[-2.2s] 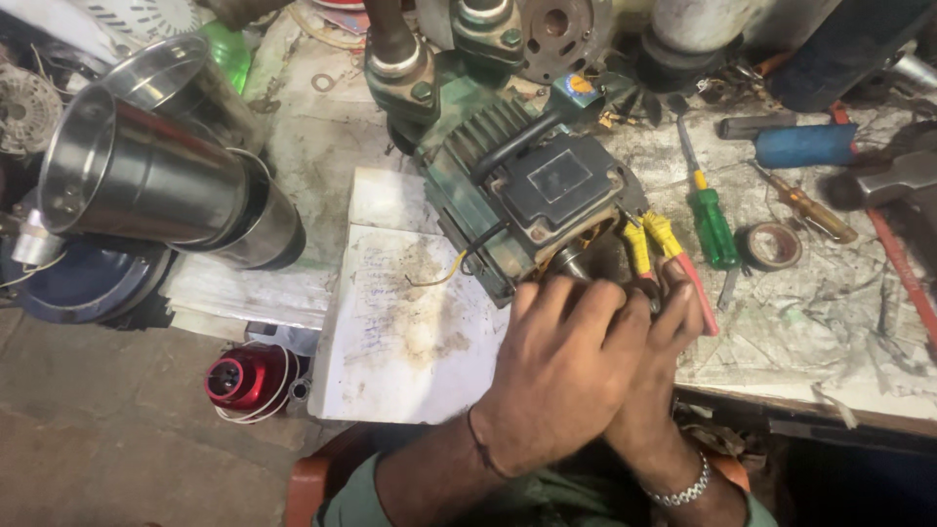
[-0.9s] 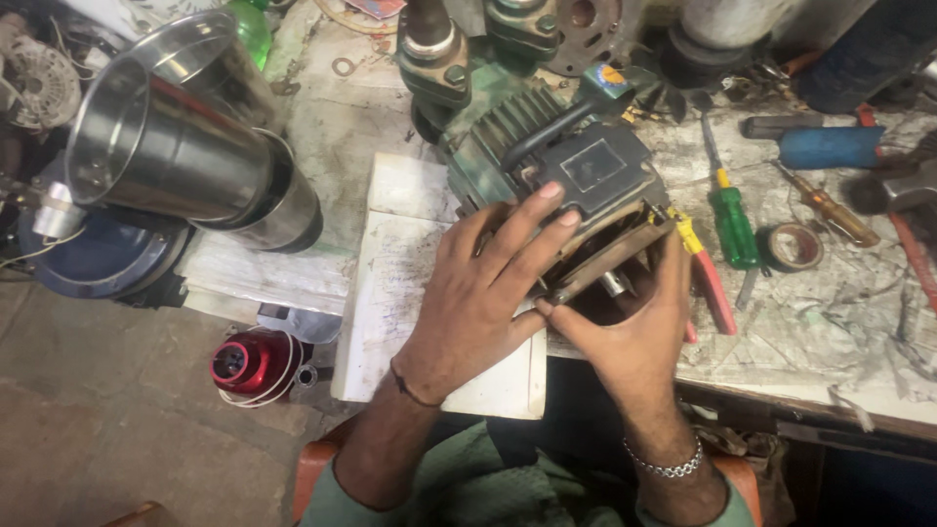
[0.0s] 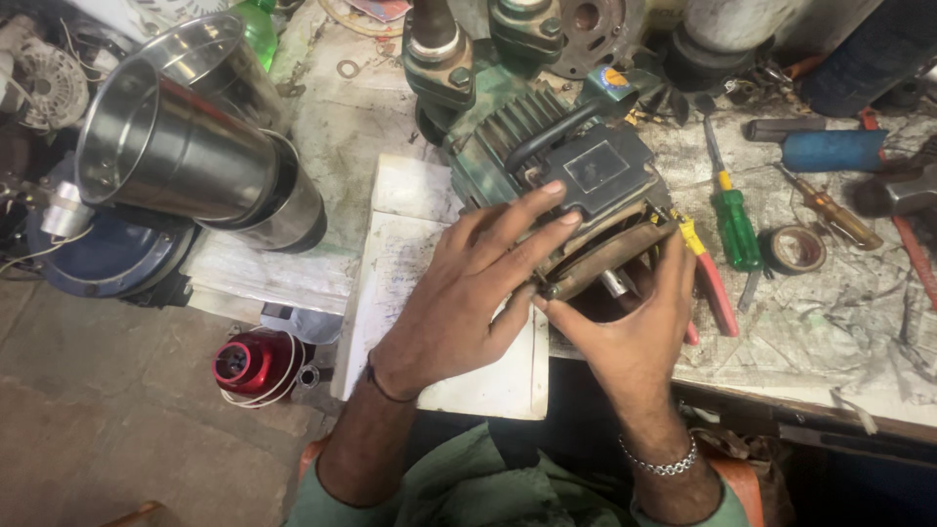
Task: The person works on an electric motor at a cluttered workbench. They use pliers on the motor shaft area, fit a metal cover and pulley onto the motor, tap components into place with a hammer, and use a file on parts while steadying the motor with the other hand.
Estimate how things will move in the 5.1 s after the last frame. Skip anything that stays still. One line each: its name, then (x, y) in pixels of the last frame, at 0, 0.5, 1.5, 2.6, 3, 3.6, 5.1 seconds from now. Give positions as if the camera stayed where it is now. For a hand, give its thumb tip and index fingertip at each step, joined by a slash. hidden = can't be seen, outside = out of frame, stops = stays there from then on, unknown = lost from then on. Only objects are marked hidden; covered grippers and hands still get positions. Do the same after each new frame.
green electric pump motor: (552, 167) (552, 169) (522, 148) (517, 141) (514, 143) (514, 137) (531, 154)
round metal motor end cover: (608, 259) (603, 258) (574, 267) (584, 262) (581, 263) (583, 263) hidden
left hand: (528, 296)/(570, 218) (531, 292)/(574, 217) (614, 253)/(637, 205) (708, 200)/(627, 207) (704, 204)/(635, 206) (710, 213)/(691, 163) (656, 244)/(658, 219)
right hand: (541, 298)/(660, 208) (538, 298)/(655, 212) (531, 296)/(665, 213) (523, 303)/(654, 221) (522, 301)/(652, 220) (526, 302)/(652, 223) (541, 300)/(584, 246)

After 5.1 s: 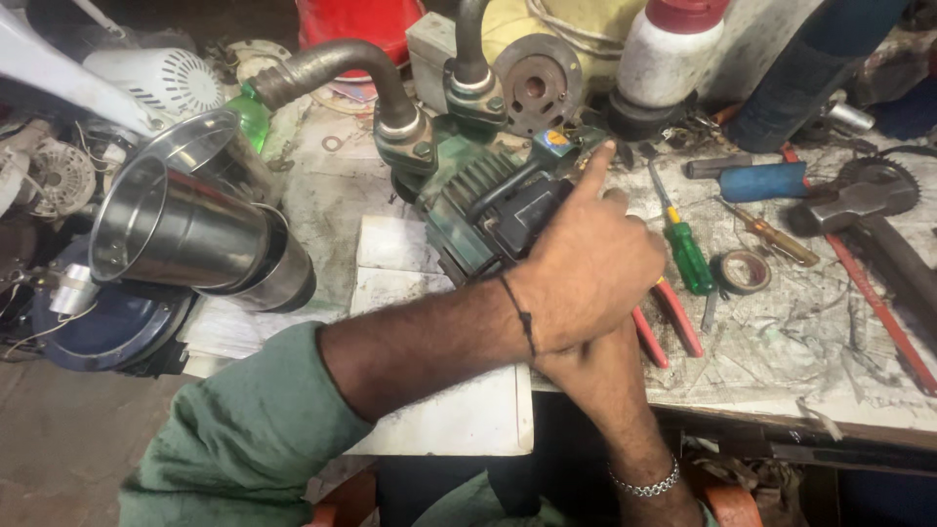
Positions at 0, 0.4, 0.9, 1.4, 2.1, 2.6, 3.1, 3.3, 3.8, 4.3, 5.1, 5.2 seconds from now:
green electric pump motor: (501, 205) (489, 186) (480, 185) (479, 186) (482, 188) (482, 187) (481, 186) (480, 187) (478, 185) (481, 230) (484, 237) (486, 237)
round metal motor end cover: hidden (543, 305) (538, 313) (537, 315) (543, 322) (545, 319) (542, 318) (542, 318) (546, 314) (559, 297) (569, 305) (570, 305)
left hand: (621, 276)/(621, 253) (597, 257)/(593, 240) (579, 279)/(578, 243) (577, 269)/(585, 245) (604, 272)/(589, 247) (605, 260)/(594, 247) (607, 262)/(589, 246) (606, 262)/(588, 246) (607, 254)/(592, 237) (581, 215)/(632, 188) (590, 227)/(616, 195) (596, 227)/(617, 195)
right hand: (524, 339)/(560, 283) (506, 323)/(581, 246) (499, 324)/(608, 223) (498, 329)/(604, 235) (507, 334)/(607, 245) (509, 335)/(624, 248) (510, 336)/(608, 240) (509, 335)/(610, 240) (511, 338)/(613, 241) (505, 345)/(613, 250) (515, 352)/(612, 252) (516, 353)/(614, 253)

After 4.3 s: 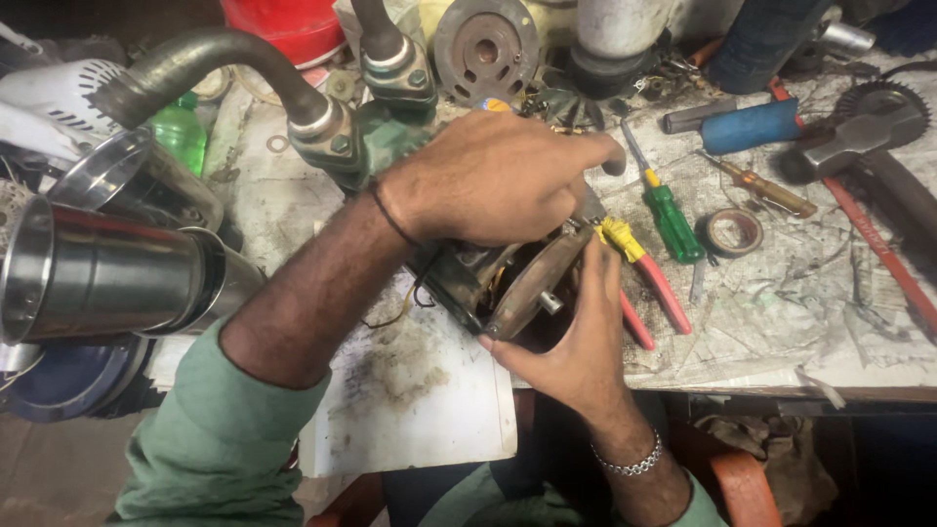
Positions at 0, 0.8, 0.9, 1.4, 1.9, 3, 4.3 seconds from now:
green electric pump motor: (447, 220) (452, 226) (453, 226) (451, 229) (455, 230) (427, 182) (476, 188)
round metal motor end cover: (539, 281) (550, 288) (551, 288) (554, 293) (542, 287) (532, 301) (558, 270)
left hand: (549, 192)/(603, 154) (561, 203)/(587, 164) (567, 203)/(587, 164) (561, 207)/(587, 171) (563, 215)/(594, 154) (591, 194)/(633, 114) (499, 334)/(520, 262)
right hand: (488, 337)/(591, 224) (499, 343)/(590, 226) (501, 344)/(592, 228) (504, 347)/(605, 238) (490, 341)/(596, 232) (496, 336)/(587, 222) (498, 340)/(600, 214)

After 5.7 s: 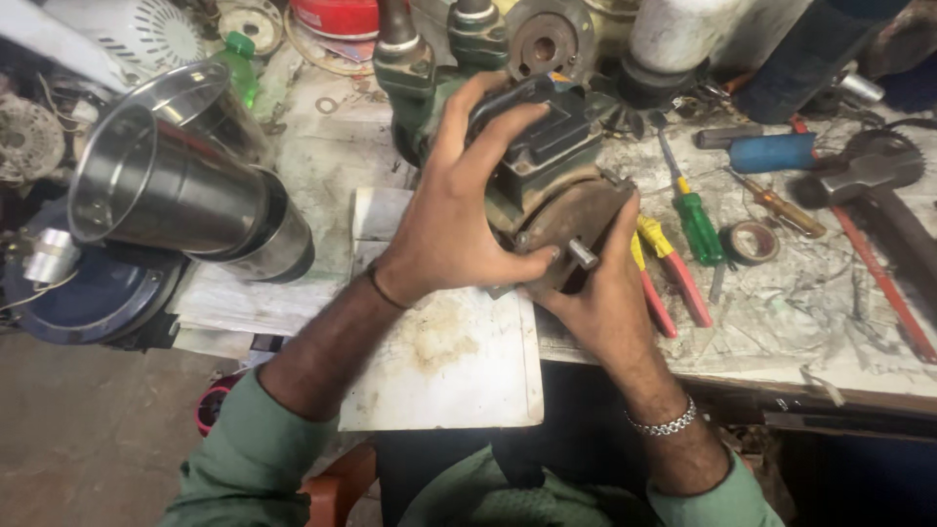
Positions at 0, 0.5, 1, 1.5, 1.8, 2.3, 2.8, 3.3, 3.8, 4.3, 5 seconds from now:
green electric pump motor: (520, 139) (507, 147) (503, 168) (496, 160) (495, 166) (502, 174) (508, 174) (510, 176) (508, 173) (514, 175) (514, 179)
round metal motor end cover: (574, 231) (556, 247) (556, 258) (564, 253) (560, 258) (567, 263) (576, 257) (577, 255) (568, 253) (559, 260) (564, 269)
left hand: (549, 251)/(540, 112) (528, 268)/(529, 132) (535, 286)/(525, 159) (557, 259)/(558, 125) (544, 262)/(552, 110) (557, 266)/(557, 131) (577, 274)/(573, 134) (573, 267)/(586, 148) (560, 260)/(582, 144) (547, 281)/(572, 150) (552, 310)/(537, 194)
right hand: (523, 287)/(642, 189) (520, 309)/(627, 197) (562, 276)/(562, 239) (567, 272)/(560, 235) (563, 278)/(560, 248) (549, 302)/(563, 243) (554, 294)/(558, 240) (564, 290)/(570, 228) (531, 310)/(625, 205) (549, 301)/(600, 205) (546, 300)/(584, 196)

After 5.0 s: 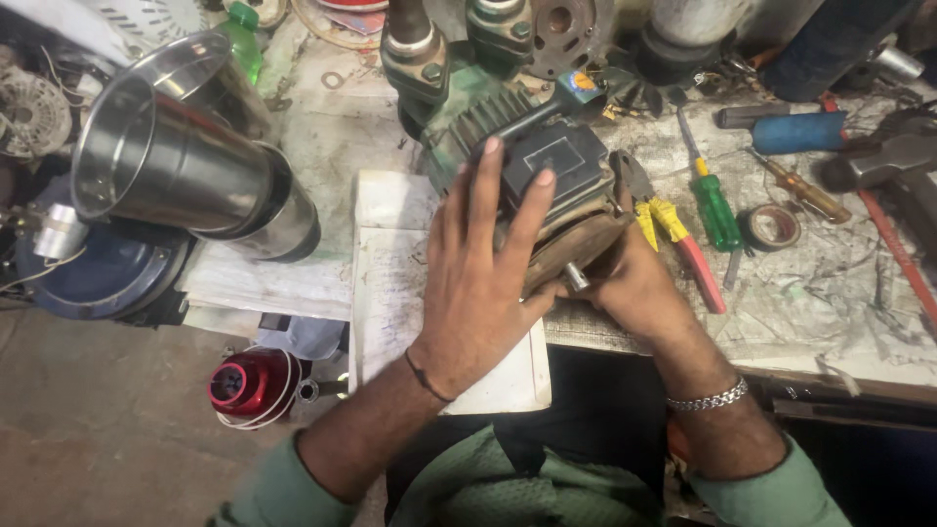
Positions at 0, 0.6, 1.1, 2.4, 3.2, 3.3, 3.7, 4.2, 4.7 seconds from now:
round metal motor end cover: (574, 252) (571, 252) (569, 251) (602, 230) (611, 227) (607, 229) (601, 226) (617, 223) (621, 221)
flat metal file with blue label: hidden hidden hidden hidden outside outside outside outside (906, 273)
left hand: (561, 293)/(548, 174) (553, 295)/(542, 187) (550, 291)/(538, 188) (593, 277)/(463, 157) (601, 291)/(464, 180) (597, 294)/(463, 182) (586, 295)/(456, 182) (599, 288)/(463, 178) (605, 284)/(467, 174)
right hand: (555, 283)/(596, 178) (578, 277)/(553, 236) (565, 277)/(583, 184) (653, 221)/(656, 151) (816, 279)/(847, 267) (875, 299)/(902, 275) (880, 308)/(900, 303) (650, 423)/(643, 424) (894, 272)/(904, 261)

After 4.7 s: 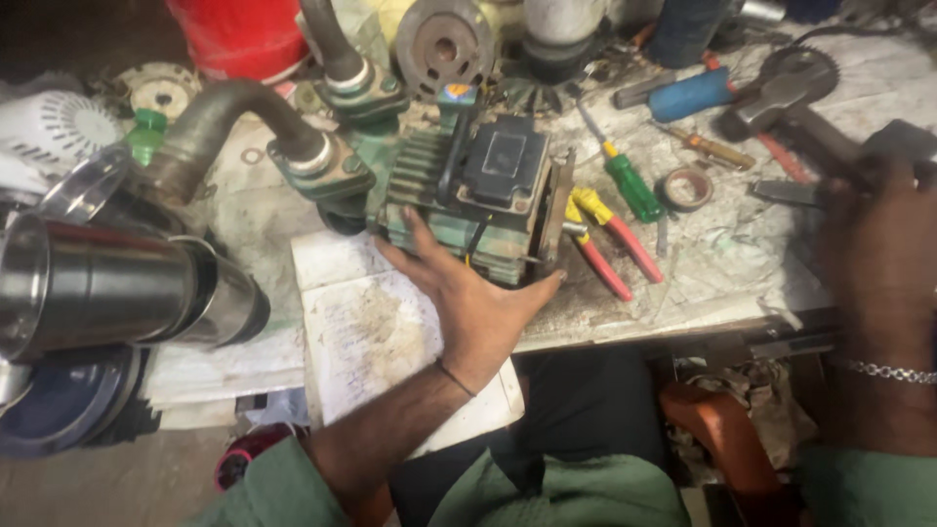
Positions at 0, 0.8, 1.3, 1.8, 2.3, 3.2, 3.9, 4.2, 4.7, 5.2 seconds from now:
green electric pump motor: (466, 183) (480, 178) (498, 176) (500, 178) (477, 182) (387, 177) (426, 181) (439, 180) (464, 176) (464, 176)
round metal motor end cover: (555, 217) (569, 214) (595, 213) (596, 224) (576, 219) (542, 201) (544, 224) (538, 252) (548, 231) (558, 210)
flat metal file with blue label: (820, 198) (712, 186) (636, 177) (649, 181) (664, 185) (664, 185) (664, 185) (664, 185) (664, 185) hidden
left hand: (560, 278)/(398, 211) (574, 273)/(410, 210) (596, 261)/(430, 207) (573, 308)/(429, 212) (548, 300)/(551, 267) (553, 245)/(537, 138) (551, 235)/(505, 162) (547, 249)/(508, 183) (635, 205)/(645, 141) (448, 414)/(367, 390)
right hand: (823, 195)/(830, 182) (774, 286)/(764, 293) (681, 222)/(691, 186) (588, 261)/(606, 170) (571, 277)/(590, 187) (535, 262)/(558, 181) (589, 249)/(615, 176) (546, 273)/(560, 202) (558, 261)/(569, 219) (565, 258)/(598, 117)

